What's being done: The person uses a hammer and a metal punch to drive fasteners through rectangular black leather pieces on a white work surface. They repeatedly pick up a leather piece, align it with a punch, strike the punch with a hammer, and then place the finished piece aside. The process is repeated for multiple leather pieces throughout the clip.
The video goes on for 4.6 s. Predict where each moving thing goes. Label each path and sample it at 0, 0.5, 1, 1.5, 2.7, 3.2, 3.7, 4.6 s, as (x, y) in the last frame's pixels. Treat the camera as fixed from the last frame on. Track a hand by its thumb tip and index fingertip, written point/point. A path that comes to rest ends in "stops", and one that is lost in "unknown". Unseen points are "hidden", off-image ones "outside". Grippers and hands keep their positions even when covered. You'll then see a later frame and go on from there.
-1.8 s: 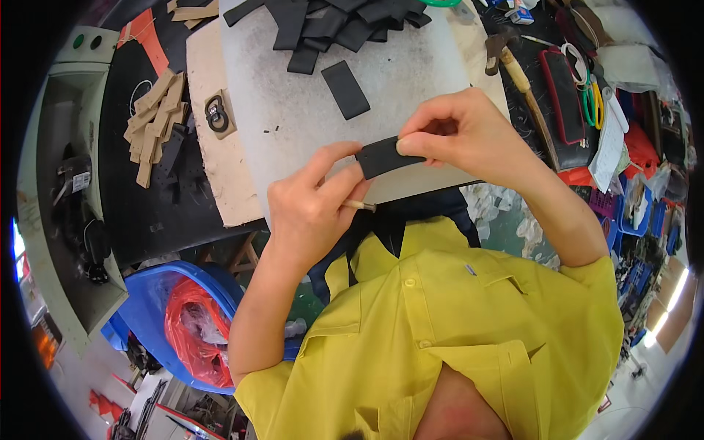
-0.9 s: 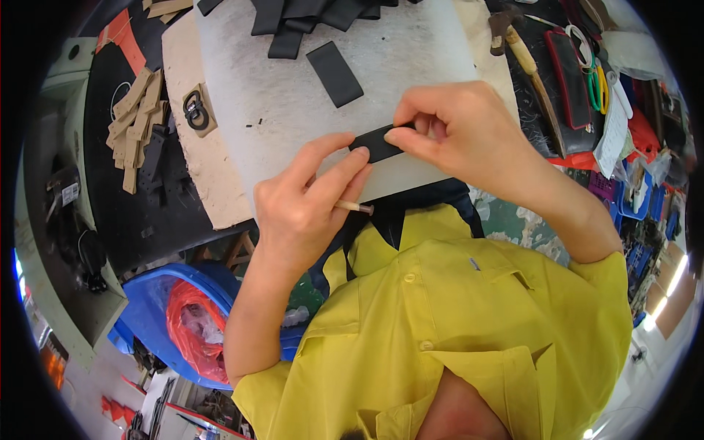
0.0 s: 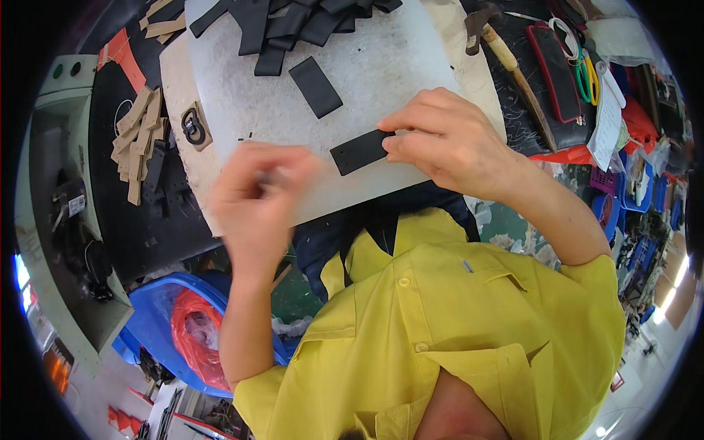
wooden-handled hammer: (505, 57) (505, 57) (505, 57) (498, 48) (473, 146) (472, 139) hidden (453, 138)
tape-wrapped metal punch: (273, 178) (334, 109) (337, 123) (359, 130) (361, 132) (340, 117) (392, 114) (291, 139)
black template with holes: (363, 152) (368, 154) (377, 150) (385, 142) stops
left hand: (286, 162)/(282, 149) (355, 110)/(349, 92) (363, 126)/(357, 124) (381, 135)/(363, 145) (375, 135)/(368, 136) (367, 123)/(357, 122) (395, 125)/(379, 137) (323, 134)/(318, 136)
right hand: (407, 156)/(402, 148) (406, 156)/(403, 150) (397, 158)/(403, 142) (495, 56)/(505, 43) (464, 162)/(492, 145) (470, 161)/(493, 143) (612, 117)/(609, 101) (462, 158)/(480, 137)

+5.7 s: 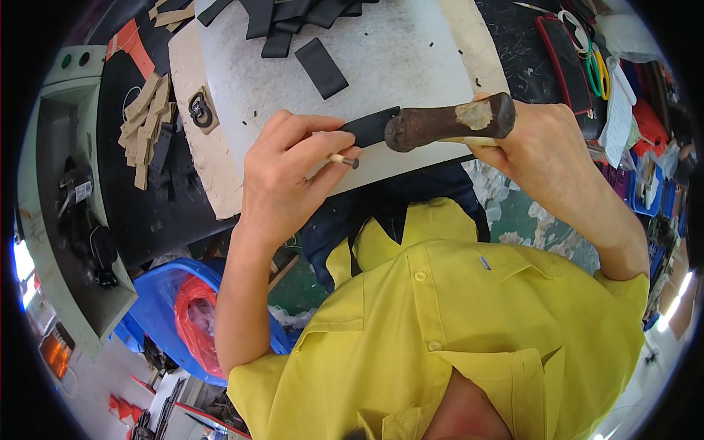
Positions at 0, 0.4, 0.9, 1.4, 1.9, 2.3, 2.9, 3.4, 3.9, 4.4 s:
wooden-handled hammer: (464, 128) (464, 127) (460, 130) (424, 133) (427, 129) (428, 129) (434, 129) (459, 85) (452, 86) (427, 119)
tape-wrapped metal punch: (339, 158) (333, 162) (335, 171) (226, 139) (265, 151) (305, 120) (312, 130) (341, 128) (357, 118) (284, 118)
left hand: (341, 155)/(344, 140) (337, 157)/(341, 145) (339, 157)/(344, 145) (217, 120)/(253, 107) (287, 148)/(280, 128) (332, 129)/(325, 129) (339, 134)/(320, 142) (348, 135)/(336, 146) (356, 132)/(343, 142) (306, 118)/(306, 113)
right hand: (475, 145)/(490, 123) (475, 145)/(488, 121) (476, 146)/(488, 124) (455, 146)/(467, 127) (454, 142)/(466, 124) (458, 143)/(465, 127) (458, 143)/(463, 124) (458, 110)/(484, 87) (463, 108)/(488, 91) (448, 133)/(462, 116)

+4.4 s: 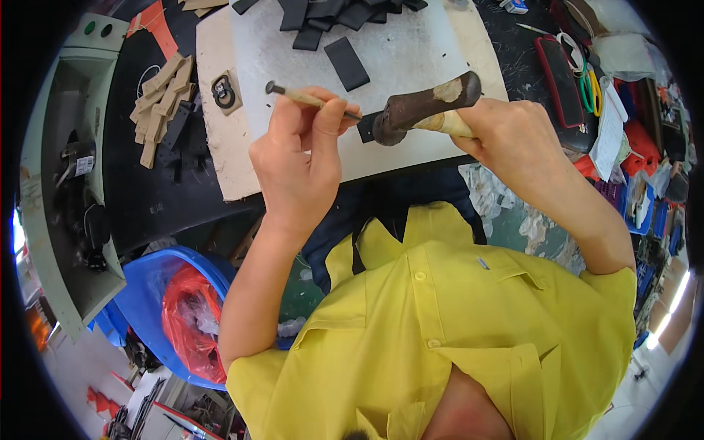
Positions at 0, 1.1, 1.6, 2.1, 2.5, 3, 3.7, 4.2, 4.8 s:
wooden-handled hammer: (440, 115) hidden (514, 50) (506, 44) stops
tape-wrapped metal punch: (311, 101) (367, 96) (367, 118) (373, 130) hidden hidden (344, 181) stops
black template with holes: (376, 124) (376, 124) (376, 124) (423, 52) (446, 29) stops
stacked black leather rectangles: hidden hidden hidden (388, 117) (180, 107) hidden hidden hidden hidden
black leather rectangle: (348, 64) (348, 64) (348, 64) (348, 64) (346, 61) (378, 69) (421, 84) (403, 107) (388, 123)
black leather rectangle: (294, 13) (294, 13) (294, 13) (294, 13) (294, 13) (304, 32) (384, 126) stops
left hand: (333, 102)/(332, 99) (374, 110)/(360, 116) (365, 121)/(356, 120) (368, 130)/(364, 113) (200, 90)/(182, 89) (297, 69)/(285, 51) (366, 153)/(345, 107) (367, 151)/(345, 106) (365, 155)/(358, 119)
right hand: (456, 133)/(470, 116) (525, 35)/(537, 32) (497, 52)/(501, 41) (437, 72)/(441, 63) (361, 84)/(365, 70) (382, 197)/(373, 188) (443, 105)/(448, 86) (431, 104)/(425, 97) (402, 119)/(405, 113)

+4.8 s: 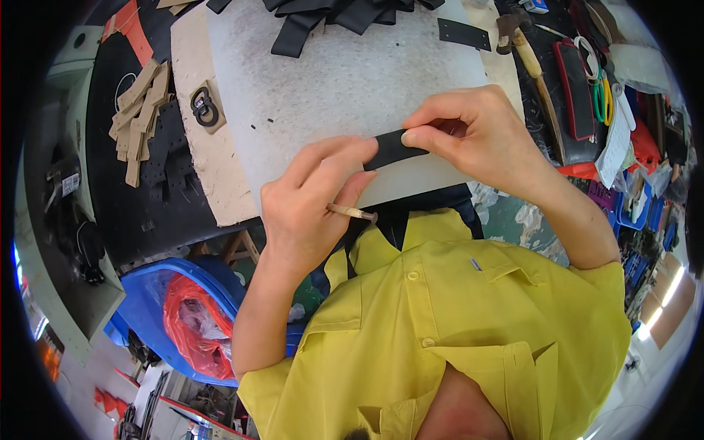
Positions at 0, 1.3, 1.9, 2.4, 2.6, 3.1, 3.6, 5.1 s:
tape-wrapped metal punch: (350, 211) (354, 200) (359, 196) (358, 194) (358, 195) (359, 194) (353, 197) (351, 192)
black template with holes: (464, 34) (463, 24) (449, 81) (450, 81) (456, 83) (479, 71) (396, 145) (387, 146)
left hand: (367, 176)/(360, 142) (355, 173)/(366, 160) (353, 173)/(369, 159) (353, 174)/(368, 159) (354, 174)/(369, 159) (354, 174)/(368, 159) (362, 169)/(366, 154) (351, 173)/(363, 160)
right hand: (410, 140)/(412, 131) (485, 32)/(482, 16) (466, 91)/(462, 67) (471, 87)/(462, 70) (480, 86)/(473, 72) (494, 86)/(493, 65) (415, 136)/(415, 132) (422, 156)/(423, 142)

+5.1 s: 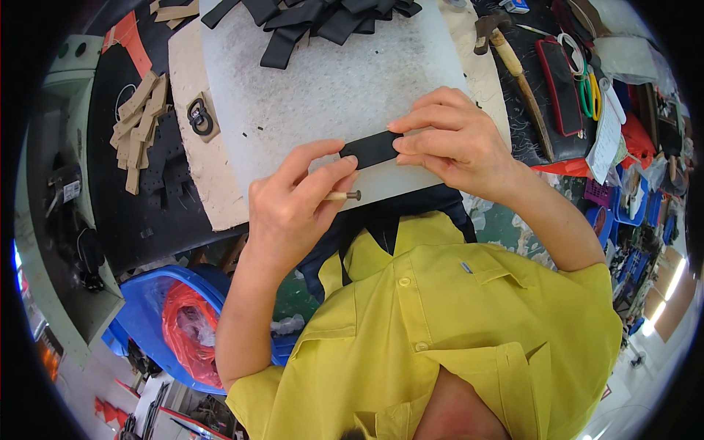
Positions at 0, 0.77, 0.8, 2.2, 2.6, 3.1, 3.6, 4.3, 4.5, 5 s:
wooden-handled hammer: (510, 60) (510, 60) (510, 60) (549, 98) (543, 105) (478, 148) (477, 153) (509, 121) (469, 141) (466, 148)
tape-wrapped metal punch: (339, 196) (340, 115) (344, 111) (400, 129) (408, 128) (336, 121) (370, 124) (403, 115) (392, 119) (299, 144)
left hand: (339, 177)/(348, 164) (328, 110)/(330, 93) (347, 112)/(347, 97) (398, 140)/(385, 148) (407, 140)/(392, 148) (359, 120)/(357, 121) (392, 127)/(376, 133) (406, 127)/(392, 130) (392, 128)/(384, 130) (321, 144)/(316, 146)
right hand: (406, 159)/(406, 144) (416, 157)/(410, 153) (417, 157)/(411, 153) (546, 111)/(553, 88) (513, 132)/(549, 122) (466, 166)/(483, 144) (467, 167)/(479, 146) (497, 132)/(527, 122) (463, 156)/(488, 141) (468, 161)/(485, 142)

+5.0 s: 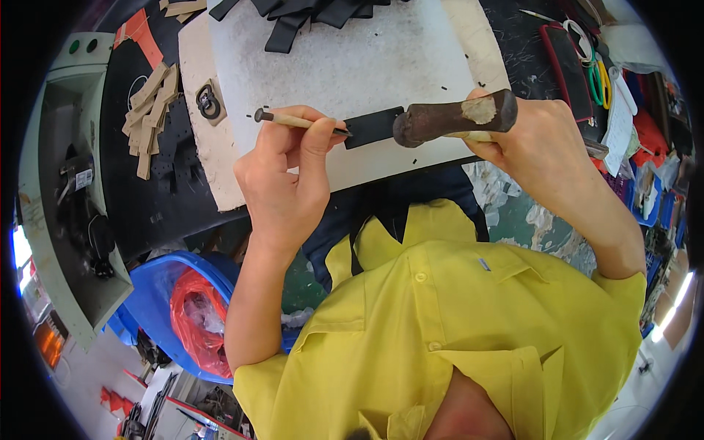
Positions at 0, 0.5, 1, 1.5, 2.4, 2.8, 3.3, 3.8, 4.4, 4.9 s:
wooden-handled hammer: (469, 123) (467, 125) (466, 37) (432, 109) (431, 120) hidden (503, 45) (499, 31) stops
tape-wrapped metal punch: (301, 122) (319, 123) (368, 124) (361, 123) (319, 106) (362, 92) (392, 103) (359, 138) hidden hidden
black template with holes: (373, 128) (373, 128) (373, 128) (373, 128) (373, 128) (373, 128) (373, 128) (390, 74) (405, 20) (405, 20)
black leather rectangle: outside outside outside outside outside outside outside outside outside (225, 9)
left hand: (323, 121)/(318, 124) (342, 127)/(328, 133) (367, 136)/(348, 145) (358, 133)/(345, 137) (338, 115)/(327, 119) (371, 113)/(353, 119) (373, 122)/(362, 115) (360, 134)/(349, 112) (174, 89)/(158, 89) unknown
right hand: (473, 140)/(488, 118) (474, 136)/(490, 121) (493, 70)/(501, 62) (439, 123)/(458, 105) (445, 132)/(457, 114) unknown

